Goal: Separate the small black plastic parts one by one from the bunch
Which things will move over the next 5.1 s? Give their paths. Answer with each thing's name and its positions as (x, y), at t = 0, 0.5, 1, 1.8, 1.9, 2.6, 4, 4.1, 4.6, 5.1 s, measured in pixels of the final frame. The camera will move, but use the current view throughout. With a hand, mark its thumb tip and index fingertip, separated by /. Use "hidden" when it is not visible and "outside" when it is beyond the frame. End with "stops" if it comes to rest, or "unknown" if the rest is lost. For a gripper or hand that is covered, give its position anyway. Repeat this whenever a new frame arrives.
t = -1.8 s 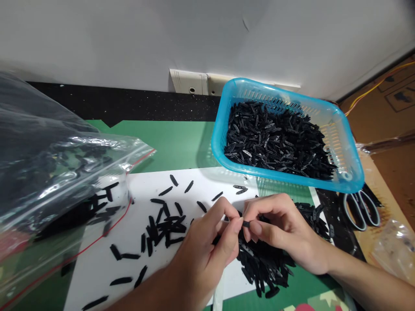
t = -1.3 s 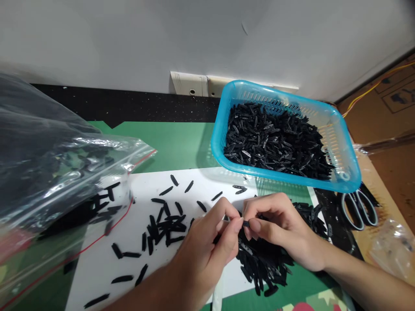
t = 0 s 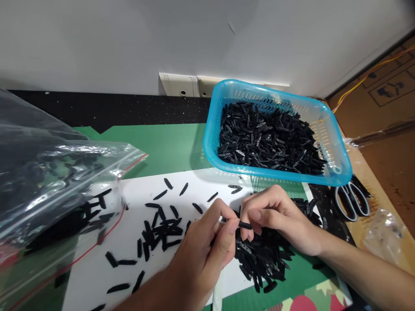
bunch of small black plastic parts: (213, 241) (209, 237) (205, 237) (205, 233) hidden hidden (215, 255) (216, 254) hidden hidden
small black plastic part: (244, 225) (239, 220) (237, 214) (238, 211) (239, 210) (240, 215) hidden hidden hidden hidden
left hand: (233, 220)/(230, 242) (231, 215)/(225, 237) (226, 213)/(229, 226) (225, 211)/(231, 221) (227, 210)/(231, 221) (227, 214)/(231, 228) (221, 207)/(229, 202) (224, 204)/(229, 203) (231, 211)/(227, 242) (226, 207)/(227, 239)
right hand: (245, 219)/(252, 248) (241, 223)/(248, 238) (236, 222)/(241, 220) (237, 221)/(241, 220) (237, 221)/(240, 219) (236, 222)/(236, 231) (229, 235)/(215, 243) (227, 235)/(215, 241) (239, 224)/(243, 222) (234, 221)/(236, 215)

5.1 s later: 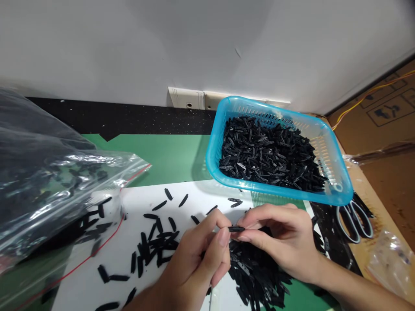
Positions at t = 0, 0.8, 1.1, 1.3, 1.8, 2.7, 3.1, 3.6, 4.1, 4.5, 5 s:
bunch of small black plastic parts: hidden (209, 288) (208, 276) (208, 271) (208, 257) (209, 284) (209, 288) (208, 294) (210, 280) (208, 282) (208, 275)
left hand: (228, 223)/(227, 257) (226, 223)/(222, 263) (229, 226)/(214, 270) (230, 229)/(214, 270) (233, 232)/(214, 266) (204, 232)/(233, 219) (223, 223)/(231, 221) (231, 225)/(227, 253) (225, 219)/(224, 249) (224, 219)/(225, 236) (219, 215)/(224, 234)
right hand: (236, 238)/(237, 233) (242, 232)/(239, 234) (243, 233)/(242, 243) (241, 233)/(244, 247) (239, 239)/(251, 255) (218, 276)/(217, 277) (227, 254)/(227, 263) (241, 228)/(243, 231) (238, 228)/(240, 230) (239, 231)/(241, 230) (278, 195)/(276, 191)

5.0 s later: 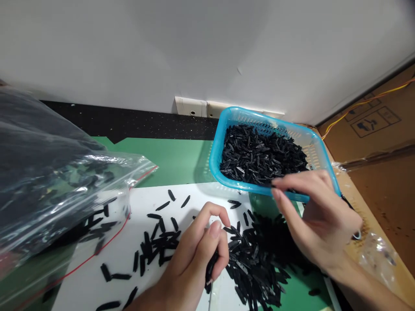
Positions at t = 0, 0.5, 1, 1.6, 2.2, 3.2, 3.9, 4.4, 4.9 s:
bunch of small black plastic parts: (211, 269) (214, 272) (215, 270) (208, 257) (205, 254) (208, 279) (212, 252) (207, 290) (208, 288)
small black plastic part: hidden hidden (227, 250) (236, 230) (235, 226) hidden hidden hidden hidden
left hand: (221, 213)/(225, 233) (210, 221)/(232, 223) (218, 221)/(231, 230) (236, 230)/(230, 246) (230, 223)/(230, 241) (211, 215)/(229, 228) (229, 228)/(231, 207) (229, 220)/(234, 241) (230, 218)/(230, 239)
right hand: (274, 196)/(273, 191) (225, 259)/(220, 261) (238, 244)/(235, 252) (239, 229)/(238, 228) (242, 227)/(239, 232) (218, 289)/(214, 272) (226, 272)/(219, 279) (241, 229)/(238, 231) (239, 223)/(238, 229)

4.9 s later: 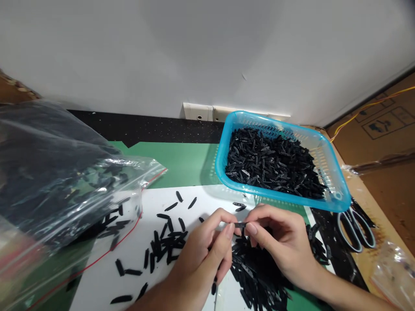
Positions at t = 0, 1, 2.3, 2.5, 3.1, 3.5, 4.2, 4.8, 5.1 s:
bunch of small black plastic parts: (214, 286) (216, 282) (217, 273) (216, 274) (218, 268) (222, 263) (216, 284) stops
small black plastic part: (240, 225) (239, 225) (238, 235) (238, 236) hidden hidden hidden hidden hidden
left hand: (235, 220)/(236, 240) (235, 220)/(237, 237) (231, 217)/(237, 249) (231, 217)/(238, 247) (224, 216)/(234, 230) (232, 217)/(236, 236) (236, 217)/(229, 253) (234, 219)/(235, 250) (234, 220)/(234, 252)
right hand: (244, 224)/(243, 230) (246, 224)/(244, 231) (244, 232)/(246, 246) (250, 234)/(251, 249) (224, 278)/(223, 267) (235, 268)/(230, 264) (246, 224)/(246, 231) (244, 227)/(245, 235) (245, 230)/(247, 238)

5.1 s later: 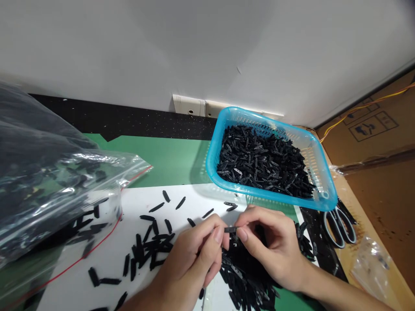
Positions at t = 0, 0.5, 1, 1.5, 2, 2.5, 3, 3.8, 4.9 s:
bunch of small black plastic parts: (202, 292) (201, 252) (208, 270) (203, 265) (199, 259) (199, 257) (205, 269) (209, 276) hidden
left hand: (225, 222)/(223, 256) (225, 225)/(225, 259) (217, 221)/(226, 231) (228, 230)/(225, 260) (228, 232)/(223, 263) (227, 227)/(226, 253) (219, 218)/(229, 243) (220, 219)/(227, 230) (224, 225)/(213, 258)
right hand: (236, 233)/(238, 242) (282, 184)/(278, 180) (220, 271)/(207, 263) (236, 242)/(238, 245) (238, 230)/(239, 241) (237, 234)/(236, 238) (283, 185)/(277, 182) (219, 277)/(211, 282) (236, 241)/(231, 242)

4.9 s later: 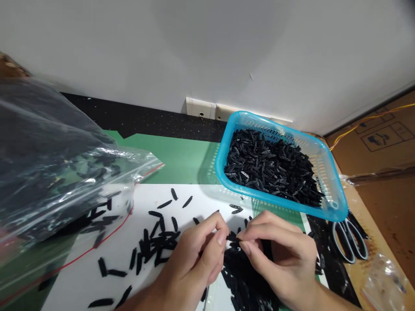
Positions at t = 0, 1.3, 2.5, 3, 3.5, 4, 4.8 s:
bunch of small black plastic parts: hidden hidden (209, 271) (210, 276) (206, 267) (203, 259) (205, 258)
small black plastic part: (233, 238) (231, 227) hidden hidden hidden hidden hidden
left hand: (230, 225)/(217, 258) (226, 218)/(220, 235) (212, 221)/(232, 212) (215, 226)/(228, 219) (230, 231)/(226, 263) (230, 230)/(227, 252) (232, 233)/(231, 249)
right hand: (242, 243)/(237, 242) (236, 231)/(231, 231) (221, 288)/(214, 279) (218, 292)/(214, 290) (244, 235)/(245, 241) (240, 236)/(240, 239) (238, 237)/(239, 241)

